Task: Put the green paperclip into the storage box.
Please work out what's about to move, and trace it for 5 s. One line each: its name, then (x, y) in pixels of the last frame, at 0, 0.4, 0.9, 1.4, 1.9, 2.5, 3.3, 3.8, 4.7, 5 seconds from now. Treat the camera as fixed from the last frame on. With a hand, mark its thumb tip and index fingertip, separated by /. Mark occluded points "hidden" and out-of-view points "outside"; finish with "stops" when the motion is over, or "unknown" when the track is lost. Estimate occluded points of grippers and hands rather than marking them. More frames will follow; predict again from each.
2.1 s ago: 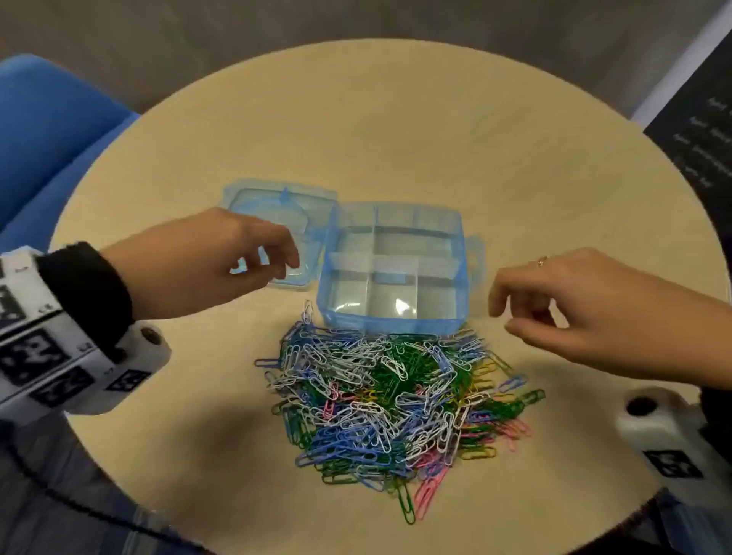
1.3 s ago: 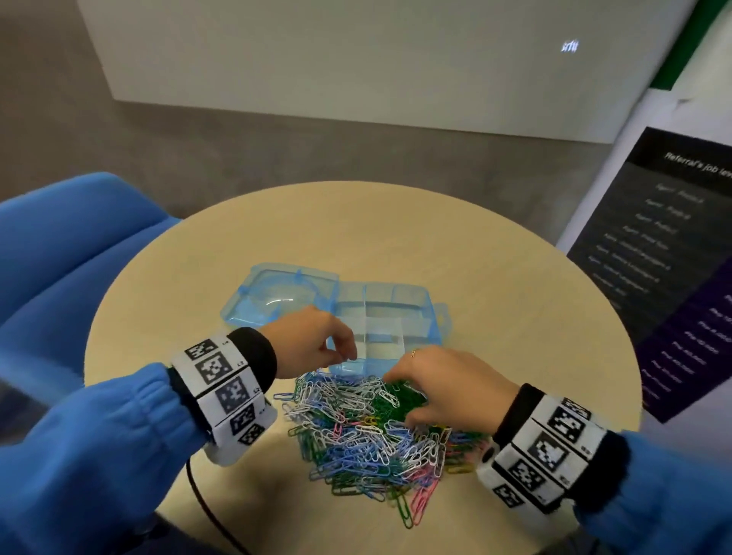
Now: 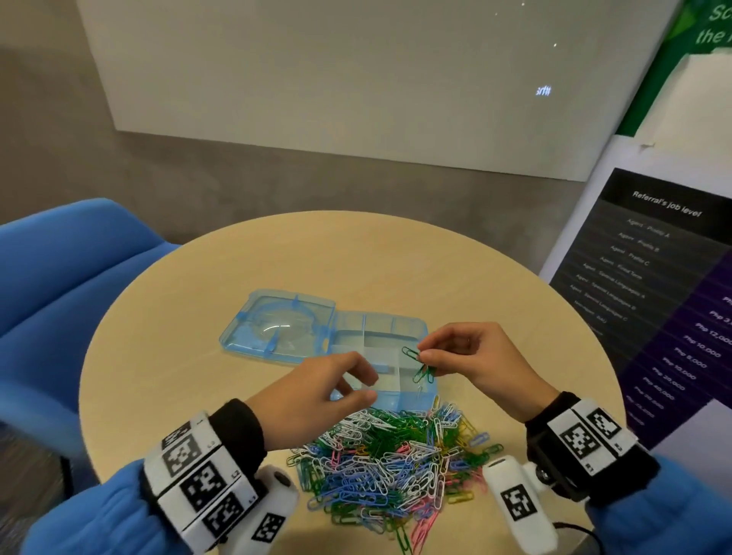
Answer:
green paperclips: (419, 364) (414, 343) (425, 346) (423, 354) (417, 366) (410, 380) stops
white paperclip: hidden hidden hidden (371, 345) (375, 346) (391, 344) stops
bunch of white paperclips: hidden hidden hidden hidden hidden hidden (349, 418) (365, 389) (392, 366) (394, 366)
left hand: (380, 389)/(383, 378) (413, 355)/(414, 367) (396, 337)/(389, 348) (364, 340)/(357, 352) (371, 342)/(355, 354) (391, 317)/(386, 321) (361, 427)/(363, 408) (374, 386)/(368, 388) (397, 359)/(393, 363) (403, 355)/(398, 360)
right hand: (422, 356)/(421, 351) (424, 341)/(420, 336) (430, 346)/(431, 341) (433, 349)/(420, 342) (422, 359)/(413, 354) (438, 370)/(425, 368) (420, 436)/(409, 430) (427, 433)/(417, 432) (400, 378)/(404, 385) (401, 364)/(404, 375)

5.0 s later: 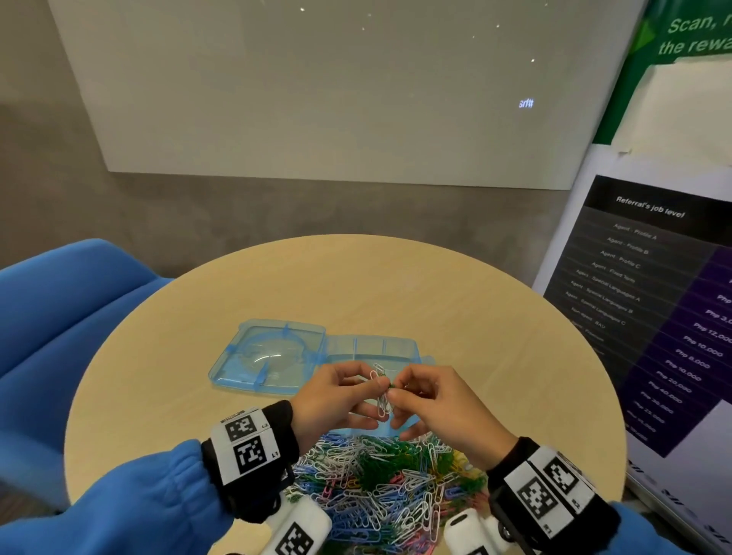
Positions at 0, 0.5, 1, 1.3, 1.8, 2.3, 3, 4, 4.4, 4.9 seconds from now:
bunch of white paperclips: (381, 392) (366, 354) (386, 366) (386, 366) (386, 366) (386, 366) hidden hidden hidden hidden
bunch of white paperclips: hidden hidden hidden hidden (348, 453) (344, 435) (400, 374) (380, 364) (380, 364) hidden
left hand: (389, 380)/(386, 386) (375, 340)/(361, 344) (369, 349)/(373, 351) (343, 419)/(353, 416) (359, 469)/(358, 436) (353, 439)/(347, 436) (404, 364)/(401, 366) (376, 338)/(384, 341) (356, 419)/(365, 413) (360, 454)/(370, 437)
right hand: (389, 390)/(392, 401) (411, 373)/(427, 391) (406, 407)/(418, 416) (407, 444)/(417, 447) (427, 479)/(428, 482) (443, 470)/(442, 473) (426, 401)/(422, 397) (426, 395)/(425, 409) (421, 454)/(415, 448) (407, 482)/(413, 472)

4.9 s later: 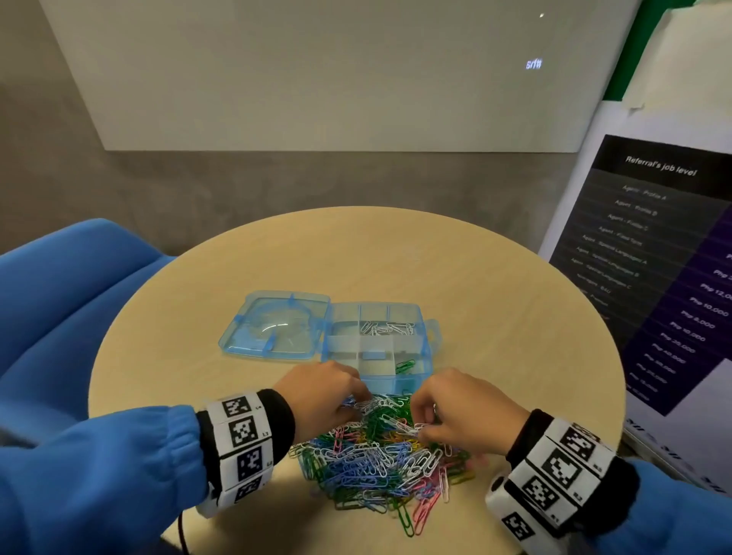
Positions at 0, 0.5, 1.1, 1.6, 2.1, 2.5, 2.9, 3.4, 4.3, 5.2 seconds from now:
white paperclip: hidden (419, 377) (395, 361) (410, 314) hidden hidden hidden hidden hidden hidden
bunch of white paperclips: hidden hidden hidden hidden hidden hidden (367, 400) (367, 367) (395, 320) (383, 325)
green paperclip: hidden hidden hidden hidden hidden hidden hidden (378, 374) (406, 327) (418, 331)
left hand: (367, 411)/(376, 395) (374, 416)/(375, 398) (385, 350)/(384, 362) (362, 334)/(369, 336) (354, 388)/(363, 378) (378, 414)/(374, 395) (370, 405)/(360, 400) (362, 383)/(362, 384) (397, 327)/(392, 332) (382, 318)/(387, 302)
right hand: (413, 434)/(418, 425) (415, 383)/(416, 384) (394, 368)/(397, 364) (399, 303)/(397, 307) (388, 338)/(384, 340) (403, 366)/(397, 370) (426, 391)/(418, 394) (402, 377)/(394, 370) (417, 319)/(419, 325) (429, 315)/(429, 325)

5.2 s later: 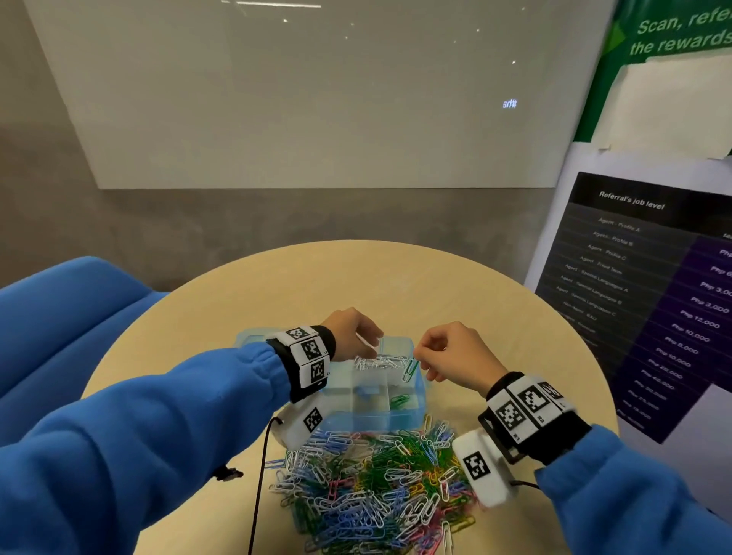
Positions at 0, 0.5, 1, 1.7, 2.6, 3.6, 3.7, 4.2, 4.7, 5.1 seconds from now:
green paperclip: (411, 368) (404, 362) (400, 400) hidden hidden hidden hidden hidden hidden hidden
bunch of green paperclips: hidden hidden hidden (375, 470) (388, 415) (429, 371) (423, 376) (401, 397) stops
left hand: (374, 355)/(379, 338) (404, 351)/(398, 357) (360, 342)/(366, 339) (341, 453)/(354, 456) (373, 404)/(373, 406) (364, 351)/(362, 359) (366, 344)/(363, 353) (371, 330)/(374, 332) (344, 429)/(349, 428) (345, 492)/(354, 490)
right hand: (421, 352)/(421, 362) (416, 346)/(415, 357) (414, 382)/(413, 379) (374, 462)/(373, 451) (385, 417)/(380, 414) (430, 331)/(414, 347) (428, 328)/(412, 347) (425, 342)/(418, 355) (411, 457)/(409, 458) (365, 489)/(343, 471)

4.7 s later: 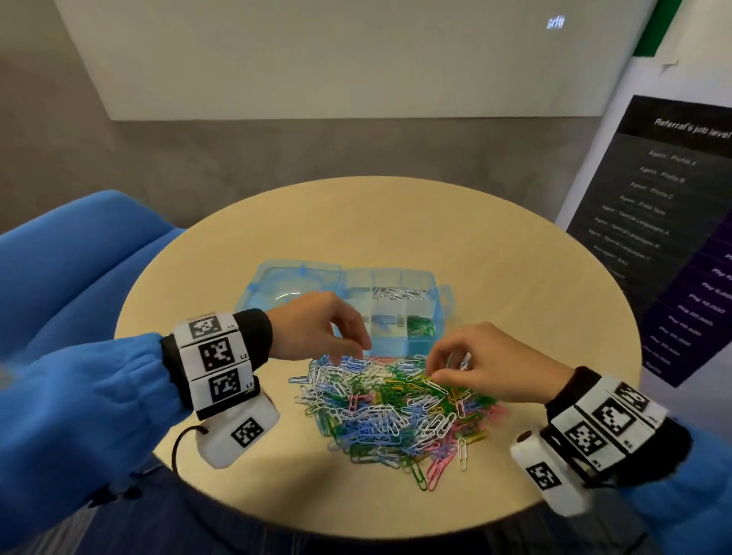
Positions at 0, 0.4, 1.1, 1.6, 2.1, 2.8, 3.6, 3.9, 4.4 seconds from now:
small bunch of green paperclips: hidden (387, 392) (411, 318) (418, 325) hidden hidden hidden hidden hidden
bunch of green and yellow paperclips: hidden hidden hidden hidden hidden (385, 348) (369, 348) (367, 348) (345, 329)
left hand: (363, 349)/(367, 349) (363, 405)/(372, 404) (356, 371)/(361, 372) (339, 381)/(349, 378) (365, 358)/(375, 365) (382, 327)/(395, 331) (362, 321)/(399, 325) (352, 313)/(393, 323) (336, 301)/(372, 306)
right hand: (427, 377)/(425, 378) (382, 404)/(361, 388) (415, 316)/(408, 319) (427, 368)/(431, 359) (421, 373)/(422, 360) (399, 332)/(385, 323) (426, 305)/(408, 300) (417, 302)/(401, 312) (422, 320)/(412, 334)

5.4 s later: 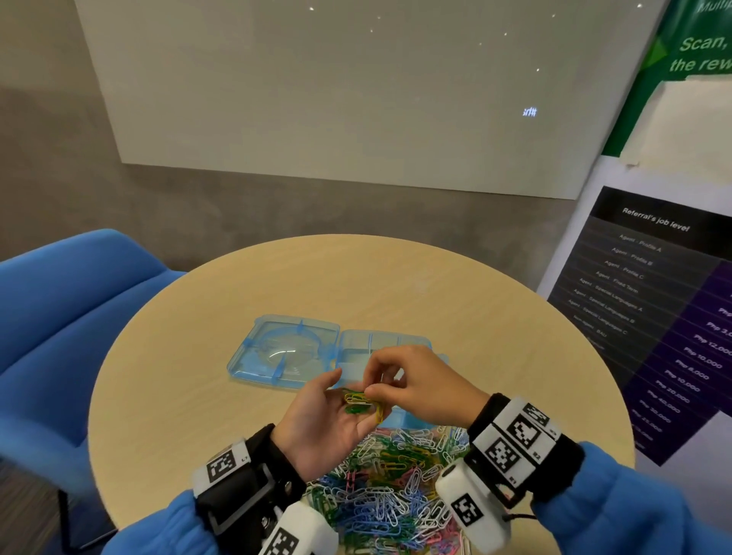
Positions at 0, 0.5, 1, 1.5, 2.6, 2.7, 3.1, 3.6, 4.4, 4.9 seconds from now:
bunch of green and yellow paperclips: (360, 404) (356, 408) (313, 380) (330, 384) (320, 382) (313, 382) (306, 368) (306, 375) (330, 377) (336, 386)
blue paperclip: hidden (386, 348) (368, 361) hidden hidden hidden hidden hidden hidden hidden
yellow paperclips: hidden hidden hidden hidden (330, 375) (336, 364) (337, 395) (337, 395) hidden hidden
left hand: (348, 366)/(391, 383) (348, 377)/(383, 379) (303, 353)/(327, 346) (306, 349)/(353, 356) (305, 363)/(343, 356) (298, 359)/(336, 352) (286, 344)/(331, 336) (291, 354)/(329, 348) (323, 357)/(364, 354) (325, 357)/(360, 359)
right hand: (366, 388)/(366, 390) (389, 337)/(387, 336) (376, 353)/(375, 350) (344, 379)/(332, 374) (343, 383)/(332, 372) (349, 372)/(345, 358) (317, 366)/(334, 375) (343, 369)/(353, 383) (339, 362)/(343, 363) (414, 334)/(411, 329)

